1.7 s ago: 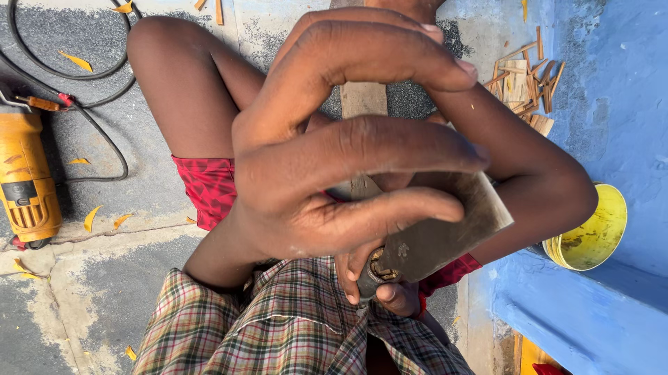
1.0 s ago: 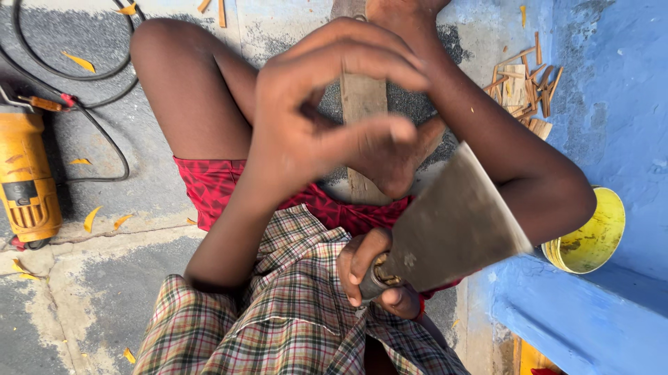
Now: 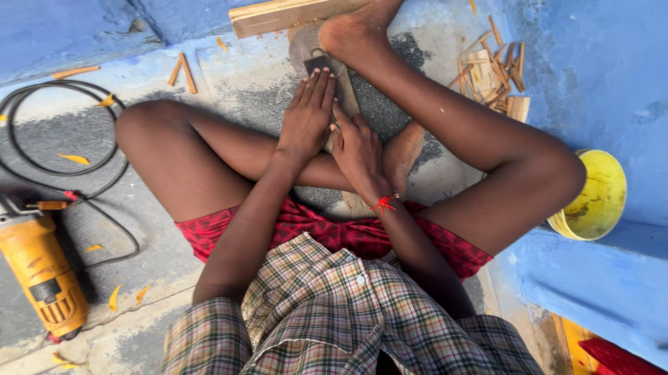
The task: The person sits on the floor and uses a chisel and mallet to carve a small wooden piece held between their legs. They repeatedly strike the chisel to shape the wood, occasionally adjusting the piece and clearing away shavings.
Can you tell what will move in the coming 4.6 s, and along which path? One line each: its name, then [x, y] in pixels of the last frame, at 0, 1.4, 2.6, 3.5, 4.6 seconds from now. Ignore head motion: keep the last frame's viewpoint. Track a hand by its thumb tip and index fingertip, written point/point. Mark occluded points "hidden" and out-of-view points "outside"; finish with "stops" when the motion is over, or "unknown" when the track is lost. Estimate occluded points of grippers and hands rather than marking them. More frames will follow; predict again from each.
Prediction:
wide steel chisel with dark handle: [325, 89] [327, 118] [310, 58] [314, 63] [313, 66]
left hand: [328, 108]/[331, 73] [321, 122]/[329, 92] [304, 70]/[306, 34] [310, 77]/[310, 41] [309, 62]/[311, 25]
right hand: [336, 130]/[336, 101] [340, 148]/[339, 123] [316, 95]/[318, 68] [320, 101]/[320, 77] [322, 89]/[322, 58]

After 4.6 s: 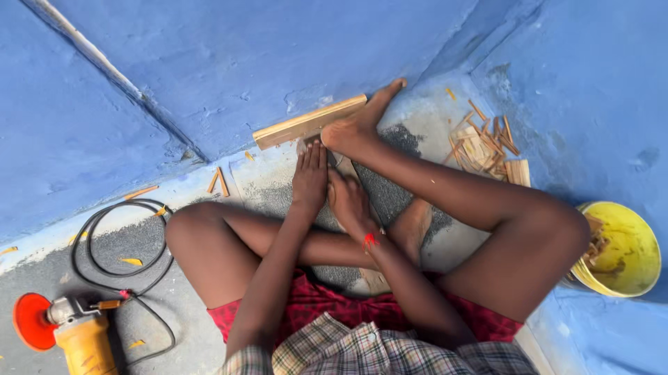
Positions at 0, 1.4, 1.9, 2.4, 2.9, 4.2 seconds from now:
left hand: [321, 159]/[317, 133] [309, 169]/[311, 133] [305, 170]/[307, 133] [311, 160]/[308, 130] [321, 155]/[312, 127] [322, 170]/[314, 131]
right hand: [330, 177]/[327, 155] [318, 173]/[314, 153] [332, 163]/[316, 155] [320, 187]/[319, 162] [321, 178]/[324, 150] [337, 187]/[344, 155]

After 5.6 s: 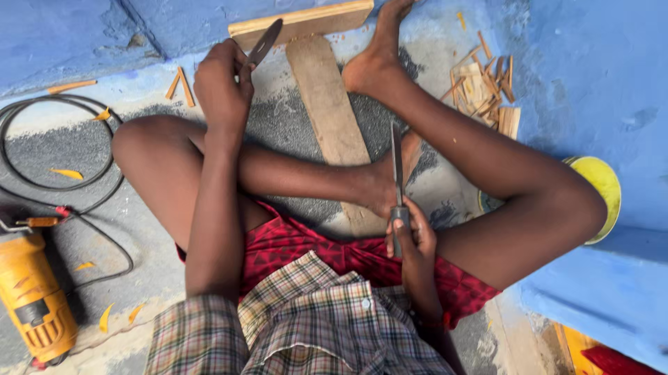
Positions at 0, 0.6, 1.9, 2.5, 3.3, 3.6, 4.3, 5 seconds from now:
wide steel chisel with dark handle: [398, 182] [412, 190] [364, 199] [369, 185] [345, 96] [360, 106] [369, 161] [333, 105]
round abrasive grinding disc: [264, 44] [144, 86] [67, 143] stops
small thin wooden stick: [186, 86] [186, 86] [275, 66] [306, 59] stops
left hand: [246, 66]/[239, 66] [118, 93]/[109, 105] [269, 84]/[258, 77] [314, 92]/[298, 71] [316, 88]/[295, 60] [333, 81]/[351, 86] [357, 97]/[372, 113] [279, 80]/[281, 51]
right hand: [397, 220]/[401, 197] [405, 235]/[395, 212] [363, 240]/[369, 202] [368, 226]/[374, 191] [351, 143]/[365, 104] [348, 151]/[377, 120] [378, 223]/[370, 148] [336, 141]/[336, 106]

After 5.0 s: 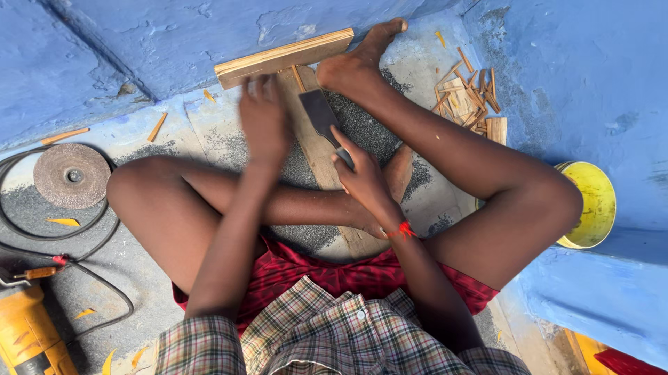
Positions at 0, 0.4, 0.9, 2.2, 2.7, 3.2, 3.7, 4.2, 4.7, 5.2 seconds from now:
wide steel chisel with dark handle: [328, 127] [316, 135] [318, 131] [329, 135] [322, 118] [323, 95] [354, 106] [336, 132] [329, 121] [321, 107]
left hand: [276, 108]/[276, 81] [315, 134]/[307, 104] [317, 134]/[311, 101] [339, 135]/[323, 110] [323, 134]/[317, 91] [319, 105]/[315, 65] [289, 105]/[287, 78] [331, 143]/[322, 109] [327, 127]/[318, 102] [314, 110]/[308, 85]
right hand: [333, 161]/[331, 128] [326, 161]/[324, 135] [326, 152]/[329, 142] [338, 159]/[334, 140] [325, 134]/[324, 126] [325, 122]/[327, 98] [358, 150]/[365, 117] [349, 156]/[343, 140] [342, 142]/[339, 135] [329, 130]/[328, 120]

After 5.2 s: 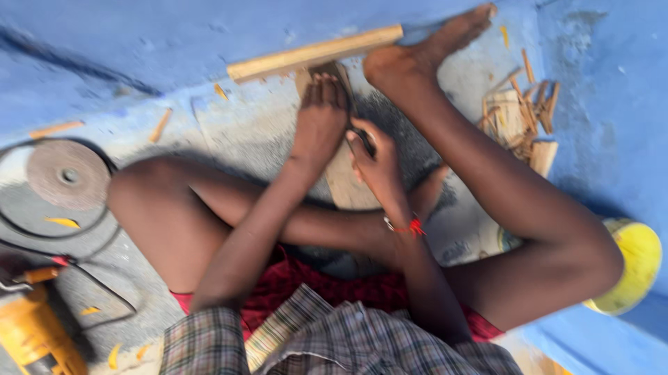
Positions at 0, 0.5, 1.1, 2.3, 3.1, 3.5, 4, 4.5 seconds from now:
wide steel chisel with dark handle: [342, 106] [358, 139] [352, 125] [402, 136] [375, 148] [364, 151] [363, 149] [355, 138]
small thin wooden stick: [323, 81] [323, 81] [323, 81] [337, 89] [333, 92] stops
left hand: [334, 108]/[331, 78] [353, 141]/[349, 112] [353, 144]/[345, 107] [339, 121]/[339, 99] [335, 116]/[332, 95] [330, 119]/[320, 96] [337, 140]/[328, 100] [351, 145]/[346, 113]
right hand: [347, 137]/[347, 123] [368, 167]/[366, 150] [358, 152]/[358, 141] [407, 157]/[406, 138] [385, 171]/[381, 152] [378, 174]/[373, 157] [374, 173]/[372, 155] [359, 165]/[356, 153]

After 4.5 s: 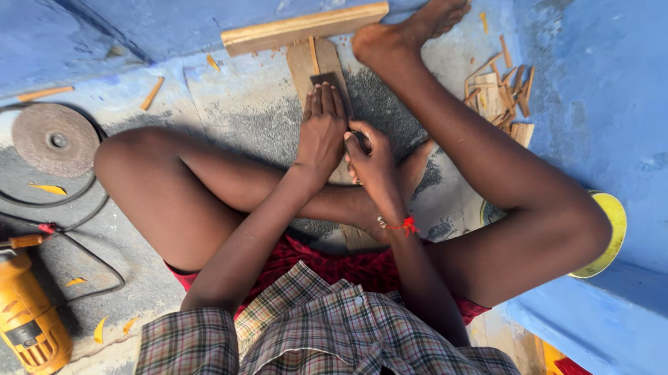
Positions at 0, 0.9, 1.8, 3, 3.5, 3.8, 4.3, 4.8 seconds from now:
wide steel chisel with dark handle: [339, 111] [338, 114] [351, 94] [351, 109] [343, 111] [338, 101] [326, 83] [348, 92]
small thin wooden stick: [314, 56] [314, 56] hidden [313, 54] [311, 50] [311, 50] [311, 50] [324, 67]
left hand: [335, 120]/[330, 86] [333, 120]/[331, 89] [327, 98]/[326, 56] [317, 83]/[308, 54] [325, 115]/[323, 73] [337, 121]/[329, 75] [321, 103]/[315, 65] [326, 101]/[316, 58]
right hand: [344, 137]/[341, 126] [345, 142]/[341, 128] [356, 114]/[355, 99] [361, 134]/[357, 117] [348, 134]/[345, 118] [348, 122]/[345, 110] [331, 113]/[330, 105] [351, 112]/[350, 98]

